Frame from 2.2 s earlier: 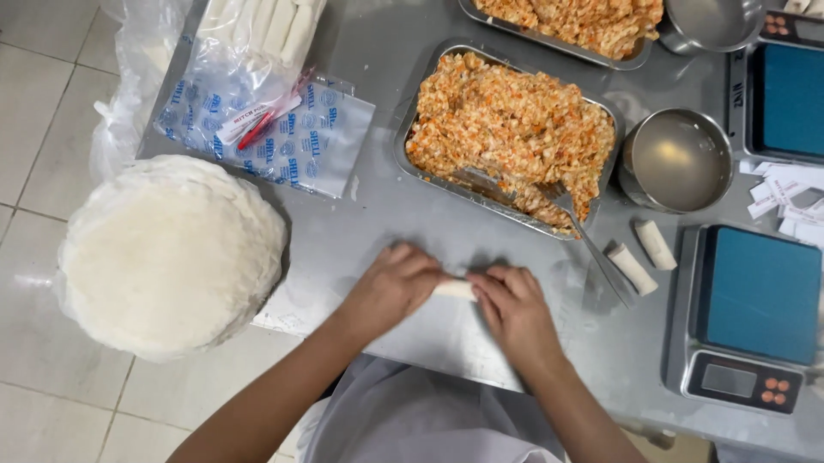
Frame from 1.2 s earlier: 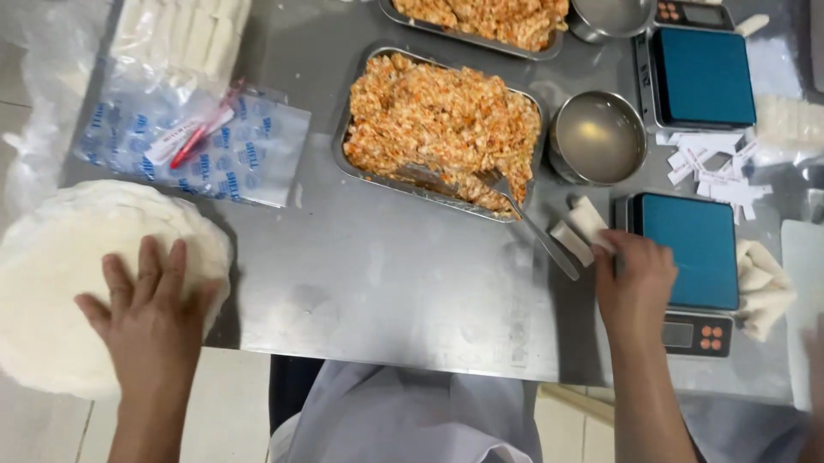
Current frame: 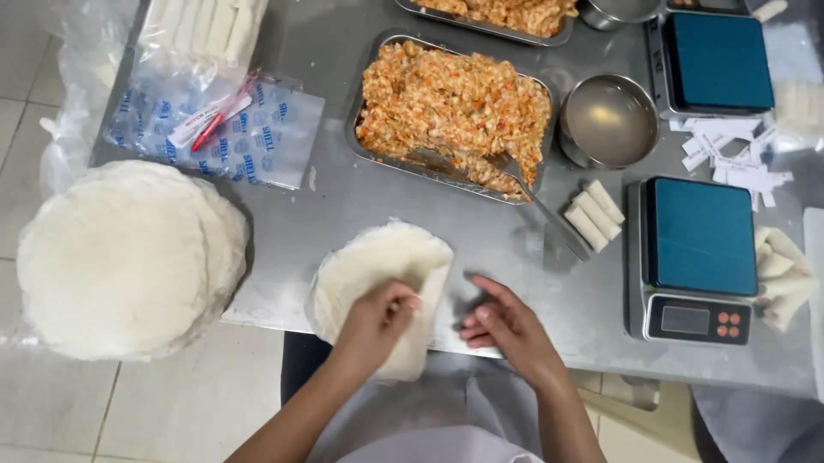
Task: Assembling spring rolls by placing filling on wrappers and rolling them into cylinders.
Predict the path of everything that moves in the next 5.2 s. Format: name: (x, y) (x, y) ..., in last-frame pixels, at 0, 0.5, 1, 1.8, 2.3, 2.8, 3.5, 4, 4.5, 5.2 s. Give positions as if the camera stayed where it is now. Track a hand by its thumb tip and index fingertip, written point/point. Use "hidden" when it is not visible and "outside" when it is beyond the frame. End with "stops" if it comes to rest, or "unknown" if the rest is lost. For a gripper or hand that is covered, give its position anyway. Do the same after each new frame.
thin white spring roll wrapper: (380, 293) (382, 296) (402, 289) (445, 323) (442, 319) (447, 283) (426, 245) (440, 273) (436, 290) (447, 293)
bunch of round white wrappers: (382, 296) (385, 299) (402, 301) (381, 309) (397, 320) (264, 301) (154, 290) stops
thin white spring roll wrapper: hidden hidden hidden hidden hidden (447, 283) (426, 245) (440, 273) (437, 290) (449, 292)
left hand: (414, 303)/(416, 305) (451, 317)/(422, 283) (410, 295)/(415, 283) (362, 297)/(374, 282) (409, 294)/(408, 261) (212, 275)/(198, 283) (401, 293)/(399, 272) (470, 319)/(470, 329) (441, 304)/(462, 302) (481, 304)/(476, 304)
right hand: (479, 311)/(474, 279) (445, 316)/(449, 304) (453, 297)/(452, 278) (485, 307)/(457, 280) (440, 275)/(430, 257) (482, 266)/(487, 280) (530, 271)/(517, 240) (473, 332)/(481, 305) (493, 338)/(497, 329) (503, 318)/(501, 305)

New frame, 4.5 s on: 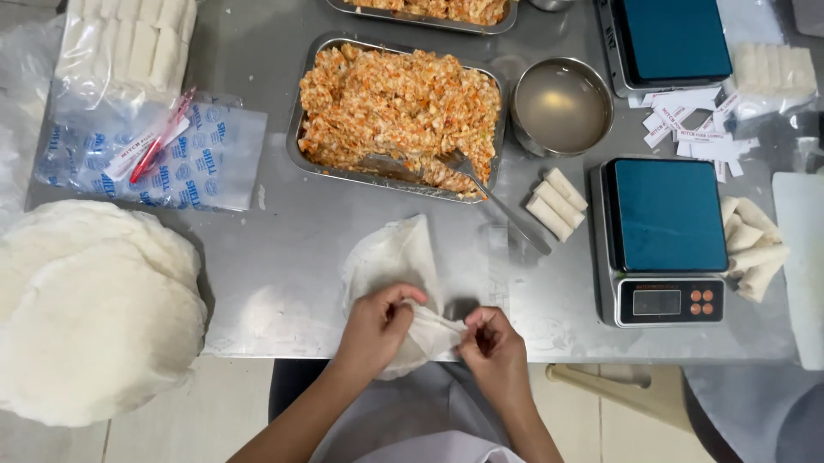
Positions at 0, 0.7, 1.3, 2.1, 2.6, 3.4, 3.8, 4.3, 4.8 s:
thin white spring roll wrapper: (402, 293) (415, 295) (419, 291) (427, 304) (428, 301) (455, 290) (412, 289) (356, 355) (365, 273)
thin white spring roll wrapper: (402, 293) (414, 295) (418, 291) (410, 300) (411, 296) (389, 290) (147, 324) (109, 308) (109, 308)
metal fork: (500, 205) (500, 205) (500, 205) (500, 205) (500, 205) (500, 205) (500, 205) (500, 205) (505, 160)
left hand: (405, 309)/(427, 303) (447, 303)/(442, 304) (459, 301)/(466, 300) (424, 301)/(427, 285) (431, 293)/(439, 262) (341, 248)/(349, 252) (32, 300)/(48, 300) (352, 358)/(368, 305) (309, 182)/(293, 161)
right hand: (463, 336)/(466, 327) (472, 314)/(471, 301) (479, 327)/(470, 325) (471, 305)/(461, 288) (461, 278)/(463, 246) (517, 255)/(511, 259) (482, 255)/(480, 259) (407, 388)/(385, 395) (561, 210)/(531, 178)

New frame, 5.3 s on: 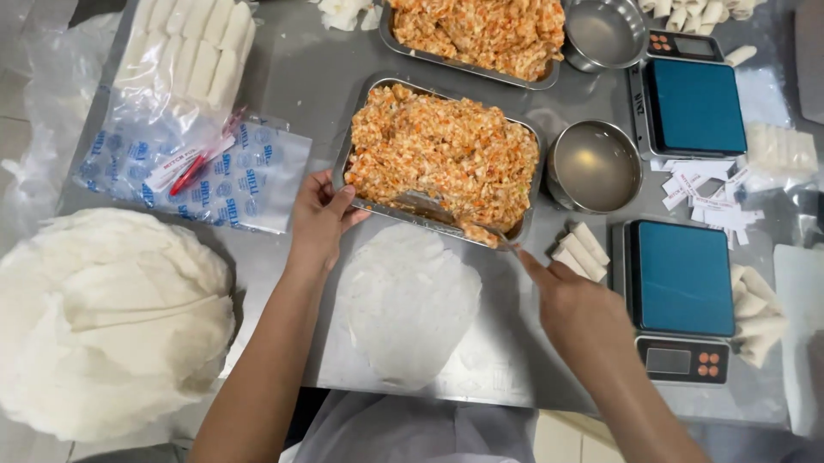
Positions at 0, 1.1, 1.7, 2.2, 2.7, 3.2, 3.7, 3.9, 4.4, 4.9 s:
thin white spring roll wrapper: (409, 304) (409, 304) (409, 304) (402, 312) (397, 322) (419, 324) (409, 300) (414, 302) (411, 356) (411, 349)
metal fork: (512, 246) (470, 353) (525, 273) (548, 271) stops
left hand: (351, 188)/(340, 183) (417, 384)/(411, 378) (400, 420)/(396, 420) (406, 347)/(404, 333) (364, 338)/(367, 331) (390, 355)/(423, 339) (422, 363)/(426, 339) (397, 346)/(421, 334) (402, 398)/(415, 383) (410, 393)/(404, 379)
right hand: (558, 293)/(525, 253) (515, 376)/(484, 356) (544, 320)/(534, 288) (413, 355)/(404, 333) (378, 356)/(368, 353) (454, 359)/(455, 345) (451, 345)/(472, 280) (594, 196)/(610, 167) (425, 348)/(410, 288) (425, 382)/(422, 373)

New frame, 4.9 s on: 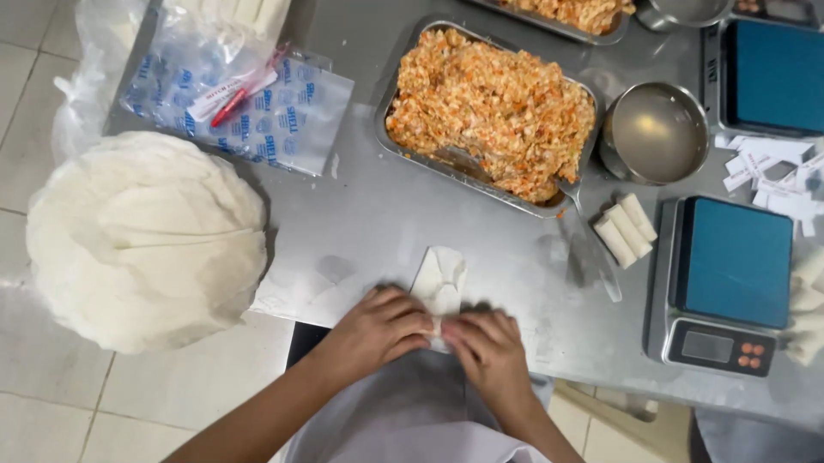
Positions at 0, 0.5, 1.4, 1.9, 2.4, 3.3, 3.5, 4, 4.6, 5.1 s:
thin white spring roll wrapper: (439, 298) (443, 276) (474, 291) (629, 219) (627, 231) stops
thin white spring roll wrapper: (178, 244) (178, 244) (178, 244) (178, 244) (277, 273) (442, 265) (440, 251) (393, 256) (389, 257) (384, 246)
metal fork: (591, 237) (591, 237) (591, 237) (591, 237) (591, 237) (549, 191) (530, 172) (512, 243) (503, 306) (564, 210)
left hand: (432, 344)/(428, 330) (441, 294)/(433, 289) (471, 296)/(463, 280) (390, 331)/(378, 346) (259, 252)/(274, 260) (362, 239)/(363, 216) (426, 230)/(426, 221) (396, 356)/(398, 331) (388, 333)/(390, 334) (395, 284)/(389, 273)
right hand: (448, 335)/(446, 327) (445, 309)/(449, 299) (467, 306)/(467, 271) (626, 237)/(645, 199) (598, 279)/(599, 249) (594, 246)/(560, 190) (567, 203)/(541, 185) (567, 286)/(527, 246) (562, 338)/(496, 309) (395, 288)/(388, 272)

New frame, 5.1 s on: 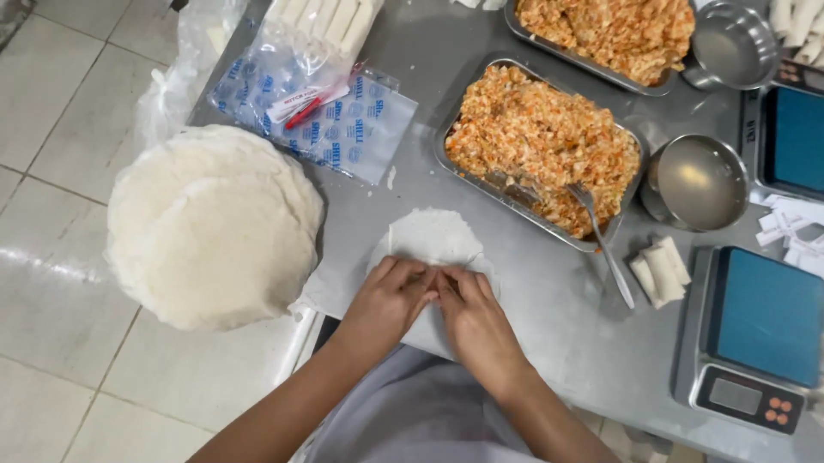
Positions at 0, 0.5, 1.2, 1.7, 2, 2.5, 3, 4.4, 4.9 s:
thin white spring roll wrapper: (433, 255) (429, 258) (453, 264) (448, 251) (449, 248) (469, 307) stops
left hand: (438, 293)/(433, 282) (398, 277)/(396, 269) (443, 292)/(456, 288) (432, 294)/(450, 280) (429, 283)/(445, 271) (462, 359)/(463, 339) (460, 354)/(459, 340) (463, 349)/(460, 340) (459, 352)/(458, 330)
right hand: (438, 297)/(432, 281) (444, 295)/(435, 287) (492, 303)/(492, 295) (539, 270)/(549, 232) (656, 229)/(681, 204) (481, 329)/(474, 270) (504, 306)/(506, 302) (509, 314)/(509, 295) (483, 330)/(487, 312)

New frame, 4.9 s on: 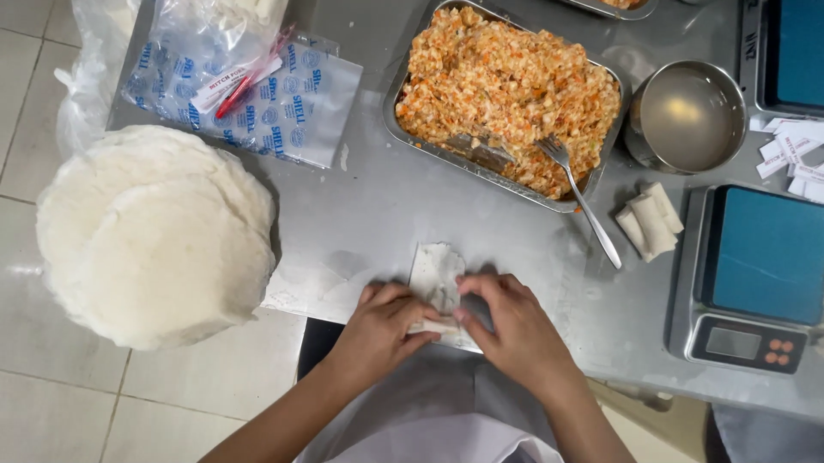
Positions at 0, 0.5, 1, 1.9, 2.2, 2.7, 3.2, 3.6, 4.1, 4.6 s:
thin white spring roll wrapper: (436, 293) (439, 284) (435, 276) (443, 266) (464, 308) (700, 219) (654, 216) (679, 221) (684, 240) (684, 240)
thin white spring roll wrapper: hidden hidden hidden hidden hidden hidden (170, 259) (168, 262) (170, 271) (210, 286)
left hand: (438, 338)/(434, 317) (436, 308)/(433, 298) (432, 297)/(434, 285) (431, 277)/(437, 263) (456, 323)/(461, 293) (481, 292)/(480, 284) (191, 291)/(192, 272) (242, 275)/(230, 283) (213, 300)/(218, 266) (154, 361)/(197, 336)
right hand: (458, 315)/(462, 295) (443, 319)/(446, 299) (447, 294)/(446, 284) (460, 286)/(448, 258) (481, 306)/(467, 278) (701, 234)/(712, 208) (638, 239)/(676, 188) (636, 235)/(711, 218) (491, 372)/(479, 346) (482, 335)/(453, 323)

